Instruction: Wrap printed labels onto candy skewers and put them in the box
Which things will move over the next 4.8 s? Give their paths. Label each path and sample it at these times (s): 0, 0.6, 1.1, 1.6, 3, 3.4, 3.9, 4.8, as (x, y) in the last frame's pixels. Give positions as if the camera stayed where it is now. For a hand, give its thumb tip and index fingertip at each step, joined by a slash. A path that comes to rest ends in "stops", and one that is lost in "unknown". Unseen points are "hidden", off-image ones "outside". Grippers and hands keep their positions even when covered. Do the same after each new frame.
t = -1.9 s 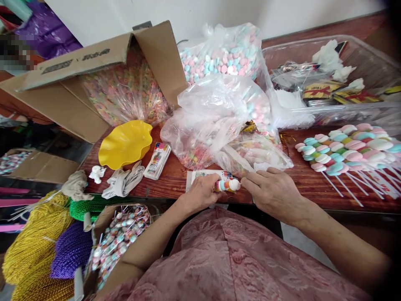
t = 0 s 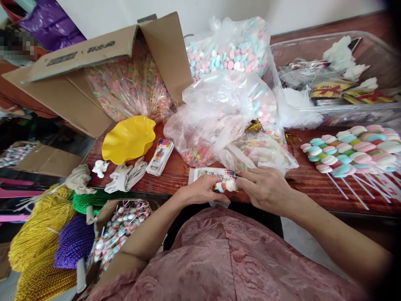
marshmallow candy skewer: (225, 186) (226, 184) (221, 186) (220, 187) (218, 182) (219, 181) (220, 189) (218, 194)
clear printed label sleeve: (218, 187) (219, 183) (213, 182) (211, 183) (199, 179) (206, 175) (214, 188) (214, 198)
left hand: (231, 203)/(226, 195) (233, 198)/(225, 177) (213, 187)/(211, 193) (212, 192)/(211, 196) (218, 194)/(219, 200) (215, 191)/(218, 197) (220, 195)/(212, 196) (222, 222)/(216, 206)
right hand: (244, 184)/(242, 187) (243, 183)/(243, 188) (237, 191)/(233, 190) (238, 194)/(234, 194) (231, 191)/(226, 194) (235, 191)/(228, 191) (243, 193)/(233, 198) (236, 186)/(230, 193)

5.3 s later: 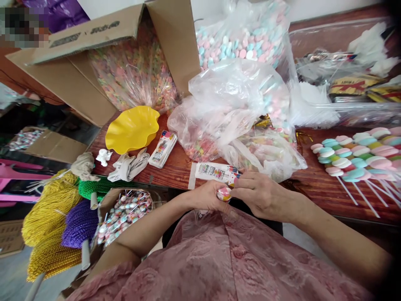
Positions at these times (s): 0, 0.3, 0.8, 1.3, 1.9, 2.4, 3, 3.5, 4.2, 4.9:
marshmallow candy skewer: (223, 194) (227, 184) (229, 184) (221, 172) (227, 181) (225, 188) (213, 189) hidden hidden (226, 191)
clear printed label sleeve: (221, 196) (227, 185) (229, 184) (222, 172) (227, 181) (226, 190) (212, 190) hidden hidden (225, 192)
left hand: (239, 220)/(228, 203) (245, 202)/(240, 186) (236, 171)/(237, 177) (222, 157)/(226, 159) (226, 172)/(228, 179) (225, 170)/(229, 174) (227, 173)/(225, 182) (230, 184)/(226, 189) (249, 174)/(251, 180) (236, 185)/(236, 186)
right hand: (239, 192)/(230, 200) (239, 179)/(233, 183) (237, 166)/(245, 165) (225, 172)/(231, 158) (231, 171)/(225, 172) (225, 171)/(224, 172) (229, 170)/(222, 165) (237, 177)/(235, 184) (262, 172)/(256, 175) (275, 189)/(269, 191)

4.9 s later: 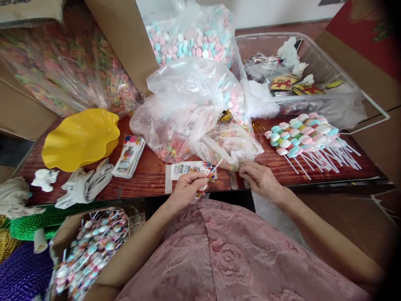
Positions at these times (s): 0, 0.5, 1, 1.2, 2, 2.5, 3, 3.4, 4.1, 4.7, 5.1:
marshmallow candy skewer: (202, 187) (202, 185) (202, 179) (199, 180) (201, 175) (203, 177) (188, 208) (185, 217) (191, 180) (195, 166) hidden
clear printed label sleeve: (202, 189) (201, 189) (200, 192) (198, 194) hidden hidden (186, 209) (183, 217) (191, 180) (196, 169) hidden
gold twist tie: hidden hidden (204, 177) (201, 179) (204, 176) (205, 172) (201, 195) (204, 218) hidden hidden hidden
left hand: (210, 179)/(211, 181) (210, 181)/(210, 184) (206, 180)/(210, 184) (203, 179)/(203, 188) (203, 175)/(208, 182) (205, 177)/(208, 184) (201, 206)/(203, 204) (203, 223)/(204, 217) (196, 185)/(195, 181) (186, 162)/(180, 136) (158, 201)/(165, 199)
right hand: (243, 176)/(239, 179) (233, 175)/(233, 180) (212, 180)/(200, 177) (208, 180)/(197, 177) (204, 179)/(208, 173) (205, 181)/(207, 175) (214, 205)/(196, 211) (209, 214)/(206, 220) (207, 186)/(205, 192) (193, 159)/(197, 166) (164, 203)/(168, 204)

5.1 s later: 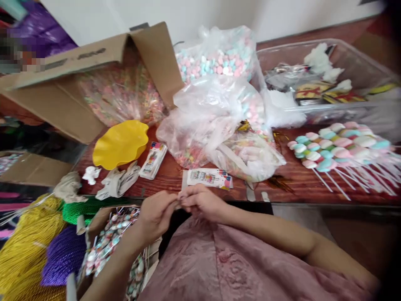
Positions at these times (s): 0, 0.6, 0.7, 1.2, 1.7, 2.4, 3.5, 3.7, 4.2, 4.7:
marshmallow candy skewer: hidden hidden hidden (321, 161) (287, 172) (251, 178) (256, 182) (254, 183) (250, 186) (241, 184)
left hand: (177, 200)/(183, 199) (173, 197)/(178, 191) (206, 189)/(213, 185) (215, 181)/(217, 182) (214, 180)/(215, 181) (212, 181)/(214, 183) stops
right hand: (182, 203)/(186, 205) (292, 168)/(283, 164) (341, 167)/(341, 164) (338, 173)/(341, 171) (312, 183)/(310, 176) (279, 187)/(271, 181) (282, 192)/(277, 186) (281, 192)/(274, 187) (277, 195)/(270, 189) (272, 195)/(261, 188)

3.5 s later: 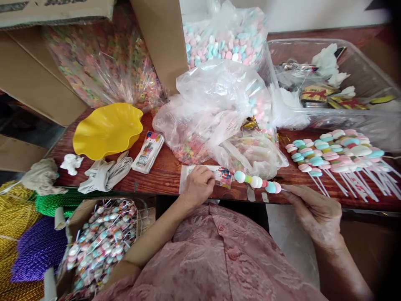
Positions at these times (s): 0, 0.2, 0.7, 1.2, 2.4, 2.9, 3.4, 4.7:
marshmallow candy skewer: (258, 182) (255, 183) (250, 187) (243, 184) (232, 178) (228, 181) (225, 181) (223, 182)
left hand: (214, 178)/(214, 183) (216, 181)/(216, 181) (214, 178)/(213, 180) (215, 180)/(215, 183) (215, 181)/(217, 176) (230, 189)/(220, 179) (224, 189)/(226, 166) (223, 199)/(220, 192)
right hand: (283, 195)/(280, 189) (282, 194)/(277, 189) (278, 196)/(272, 191) (274, 197)/(265, 190) (265, 186)/(253, 183) (261, 185)/(247, 183) (260, 180)/(249, 183) (254, 180)/(243, 178)

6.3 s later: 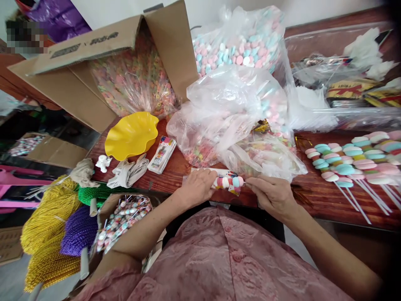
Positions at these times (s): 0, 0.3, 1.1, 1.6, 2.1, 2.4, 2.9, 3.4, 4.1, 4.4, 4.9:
marshmallow candy skewer: (224, 182) (226, 192) (224, 190) (223, 190) (218, 193) (224, 203) (209, 209) (234, 193) (226, 191) (227, 188) (230, 187)
clear printed label sleeve: (216, 182) (223, 192) (223, 191) (223, 190) (217, 195) (222, 207) (207, 212) (233, 189) (227, 190) (228, 188) (231, 185)
left hand: (215, 189)/(215, 181) (232, 206)/(229, 198) (236, 197)/(238, 185) (232, 184)/(230, 188) (226, 179)/(229, 188) (232, 185)/(229, 193) (231, 197)/(226, 203) (230, 195)/(226, 204) (235, 189)/(229, 197) (235, 187)/(232, 195) (238, 189)/(236, 198)
right hand: (253, 184)/(244, 184) (250, 194)/(237, 193) (239, 191)/(233, 195) (241, 181)/(234, 179) (229, 183)/(226, 182) (231, 179)/(227, 180) (240, 193)/(226, 190) (261, 194)/(253, 193) (270, 191)/(264, 195) (269, 192)/(264, 192) (263, 196)/(259, 200)

